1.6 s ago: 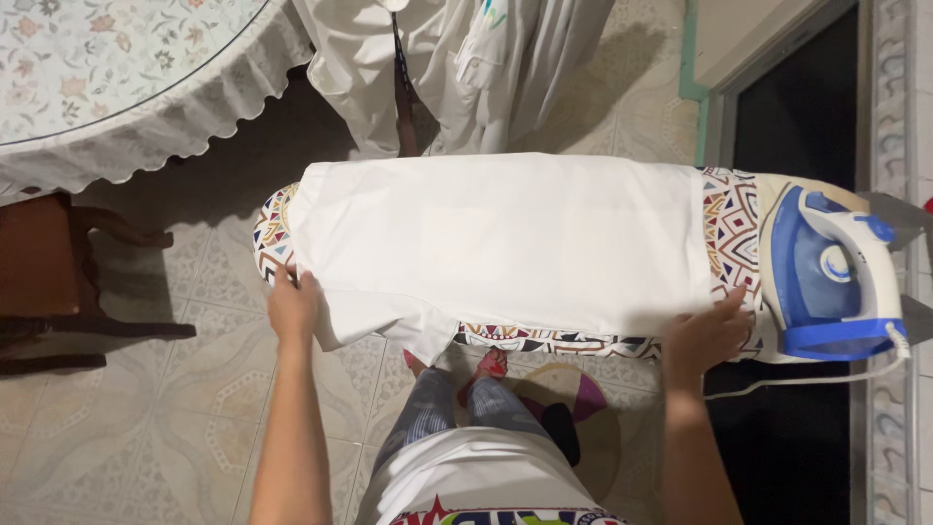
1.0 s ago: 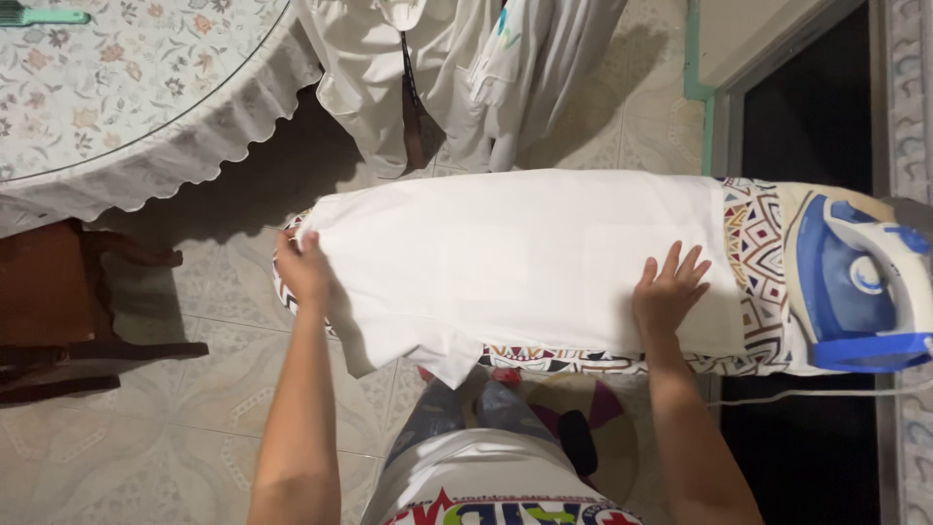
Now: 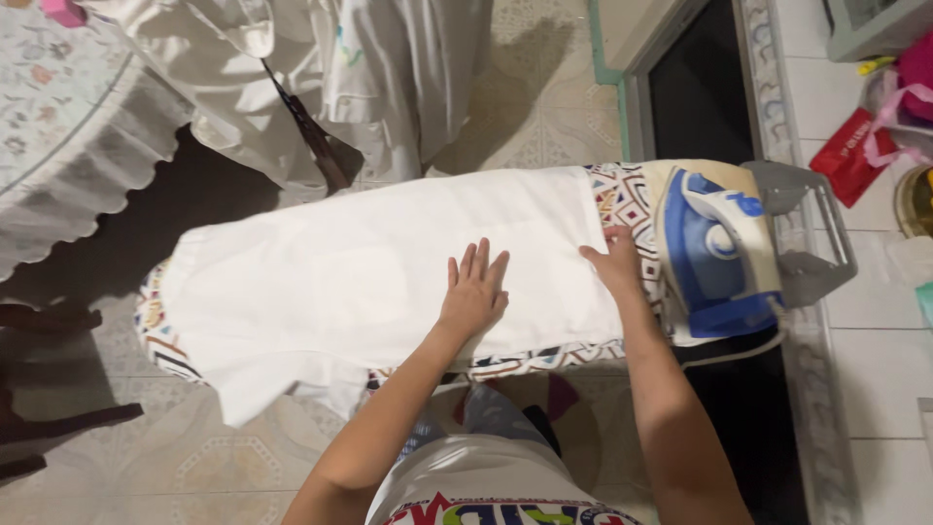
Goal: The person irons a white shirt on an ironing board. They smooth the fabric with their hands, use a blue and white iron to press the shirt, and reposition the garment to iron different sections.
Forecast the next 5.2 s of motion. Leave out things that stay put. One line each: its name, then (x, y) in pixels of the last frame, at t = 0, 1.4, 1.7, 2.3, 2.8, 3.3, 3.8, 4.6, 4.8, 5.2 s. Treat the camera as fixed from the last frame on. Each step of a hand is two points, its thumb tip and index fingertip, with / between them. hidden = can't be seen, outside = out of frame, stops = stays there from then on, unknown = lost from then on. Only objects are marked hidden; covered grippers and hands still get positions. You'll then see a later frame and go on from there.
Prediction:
left hand: (504, 295)/(502, 253) (563, 278)/(552, 226) (560, 286)/(556, 234) (576, 294)/(571, 247) (577, 293)/(564, 239) (571, 288)/(563, 237) (588, 328)/(581, 269) (594, 349)/(602, 336) (601, 315)/(600, 296) (577, 260)/(585, 252)
right hand: (587, 251)/(609, 235) (605, 246)/(586, 242) (585, 244)/(576, 228) (598, 282)/(600, 268) (586, 238)/(597, 225) (567, 206)/(564, 197) (561, 195)/(552, 184) (614, 177)/(606, 175) (581, 184)/(591, 180) (605, 197)/(614, 192)

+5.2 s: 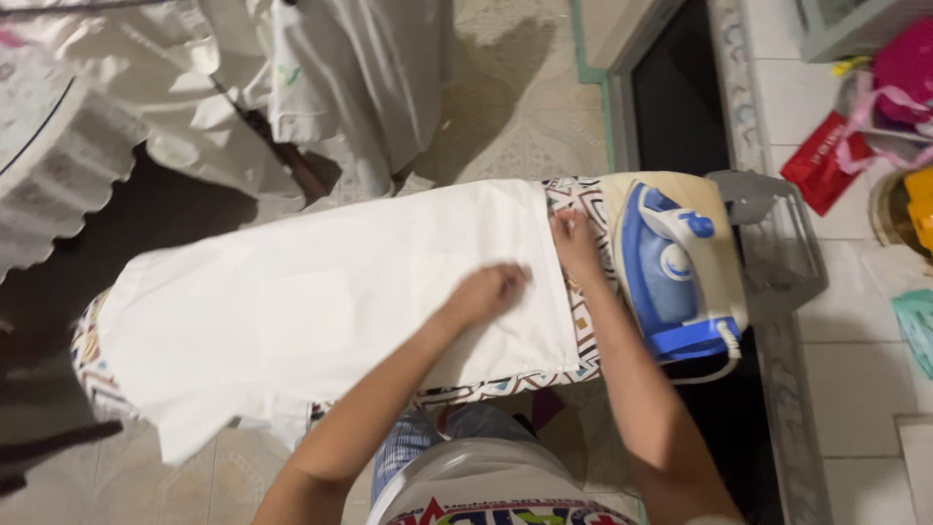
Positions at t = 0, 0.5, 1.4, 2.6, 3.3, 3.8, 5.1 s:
left hand: (516, 291)/(525, 281) (521, 199)/(526, 199) (439, 269)/(427, 236) (426, 324)/(399, 280) (432, 348)/(396, 280) (448, 337)/(441, 287) (489, 326)/(491, 285)
right hand: (553, 219)/(561, 215) (546, 298)/(560, 282) (451, 296)/(447, 263) (562, 275)/(557, 277) (539, 304)/(541, 292) (546, 323)/(541, 322) (547, 251)/(548, 247)

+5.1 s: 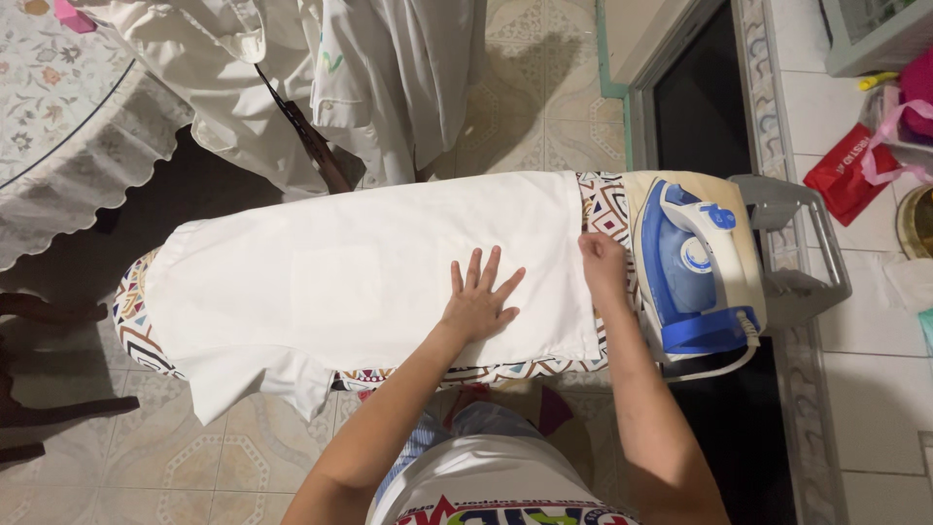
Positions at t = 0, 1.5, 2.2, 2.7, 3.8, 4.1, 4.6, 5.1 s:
white short-sleeved shirt: (373, 279) (373, 275) (379, 279) (379, 279) (385, 289) (388, 291) (368, 290) (366, 293)
blue and white iron: (695, 267) (695, 267) (695, 267) (640, 225) (387, 281) (325, 310) (389, 270) (335, 317)
left hand: (517, 311)/(521, 270) (540, 311)/(547, 271) (528, 293)/(497, 241) (479, 311)/(471, 271) (228, 273)/(230, 268) (225, 280)/(222, 256) (239, 295)/(234, 295) (213, 285)/(222, 300)
right hand: (578, 241)/(579, 238) (582, 313)/(590, 295) (668, 254)/(697, 250) (645, 242)/(675, 227) (333, 288)/(369, 265) (268, 339)/(295, 300) (333, 272)/(376, 257) (280, 342)/(311, 308)

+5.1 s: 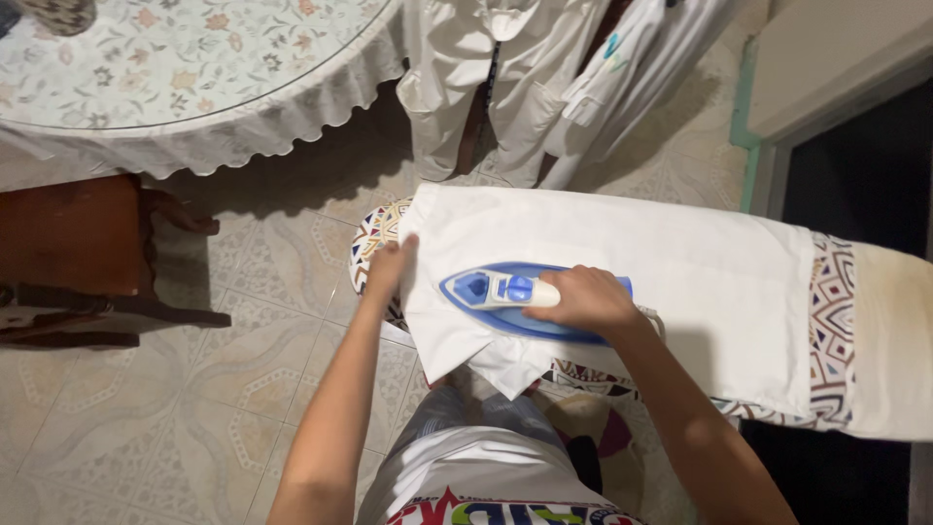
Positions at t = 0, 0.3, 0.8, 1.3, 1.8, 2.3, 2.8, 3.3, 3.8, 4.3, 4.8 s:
blue and white iron: (531, 300) (594, 282) (581, 269) (593, 268) (495, 244) (525, 289) (576, 290) (502, 262) (554, 288) (540, 277) (487, 262)
left hand: (412, 234)/(404, 249) (429, 219)/(422, 219) (425, 233)/(430, 219) (424, 235)/(428, 233) (434, 272)/(419, 273) (412, 308)/(413, 309) (416, 223)/(411, 225) (380, 219)/(385, 221) (427, 205)/(420, 236) (416, 223)/(415, 218) (368, 221)/(376, 226)
right hand: (528, 316)/(543, 290) (591, 280)/(610, 269) (579, 270)/(601, 258) (590, 266)/(609, 259) (488, 249)/(502, 222) (526, 309)/(534, 280) (572, 300)/(583, 274) (491, 262)/(512, 243) (553, 301)/(564, 278) (535, 282)/(556, 265) (485, 274)/(494, 254)

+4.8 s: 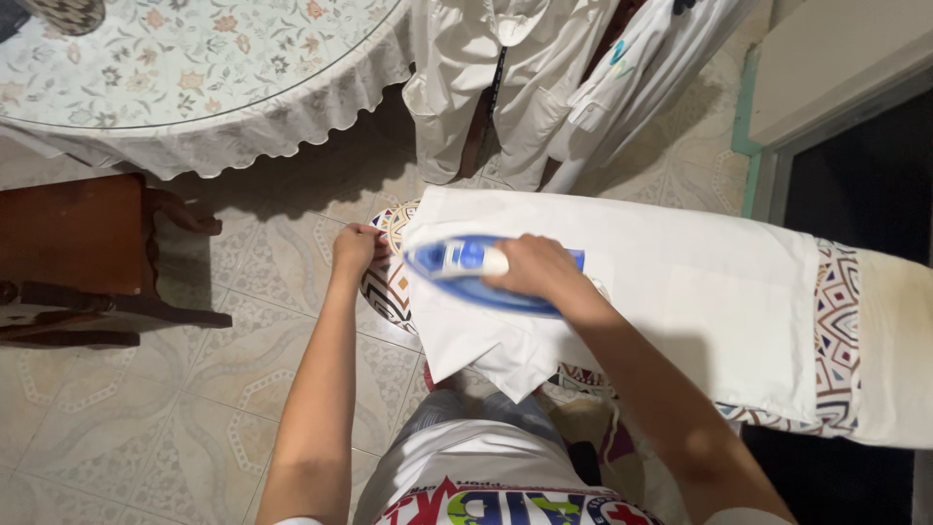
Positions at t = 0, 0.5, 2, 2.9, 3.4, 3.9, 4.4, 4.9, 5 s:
blue and white iron: (488, 271) (539, 281) (507, 294) (517, 295) (532, 310) (506, 289) (635, 315) (649, 335) (653, 320)
left hand: (369, 230)/(378, 235) (423, 291)/(416, 302) (403, 232)/(401, 234) (384, 223)/(390, 224) (411, 217)/(414, 217) (391, 215)/(392, 214) (417, 253)/(405, 263) stops
right hand: (487, 283)/(495, 263) (535, 287)/(546, 270) (510, 308)/(514, 285) (527, 307)/(528, 288) (545, 332)/(548, 307) (506, 296)/(520, 279) (642, 320)/(654, 306) (659, 340)/(668, 319) (664, 324)/(677, 309)

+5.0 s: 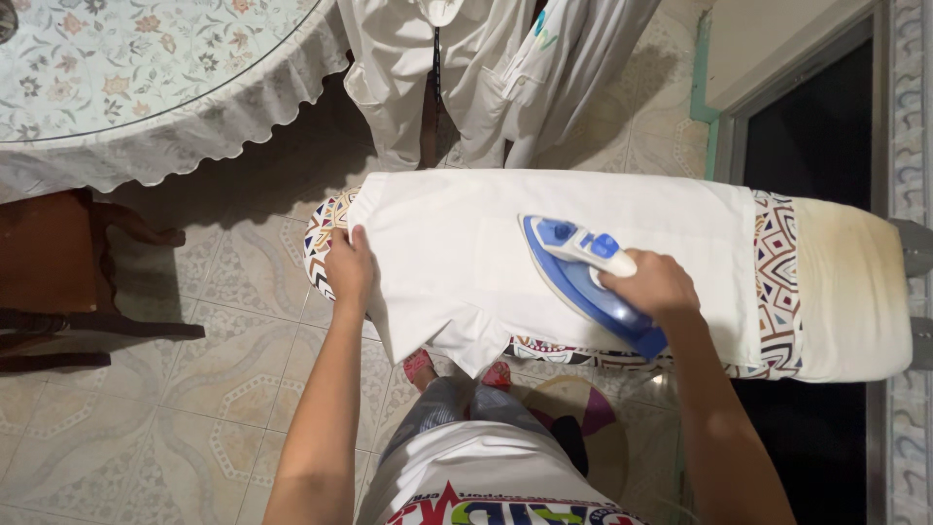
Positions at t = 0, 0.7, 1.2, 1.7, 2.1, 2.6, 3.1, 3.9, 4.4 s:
white short-sleeved shirt: (554, 261) (499, 263) (496, 262) (507, 254) stops
blue and white iron: (592, 277) (577, 273) (536, 317) (618, 269) (646, 309) (669, 288) (688, 270) (645, 308) (507, 300)
left hand: (357, 228)/(352, 239) (297, 209)/(288, 217) (306, 237)/(287, 230) (438, 246)/(434, 232) (473, 251)/(465, 225) (468, 249)/(461, 223) (446, 234)/(445, 224) (396, 221)/(400, 220) (384, 225)/(393, 225)
right hand: (601, 279)/(615, 264) (580, 276)/(597, 257) (546, 335)/(551, 308) (624, 274)/(635, 261) (659, 313)/(670, 296) (679, 292)/(695, 282) (697, 272)/(708, 258) (670, 320)/(671, 302) (516, 315)/(519, 298)

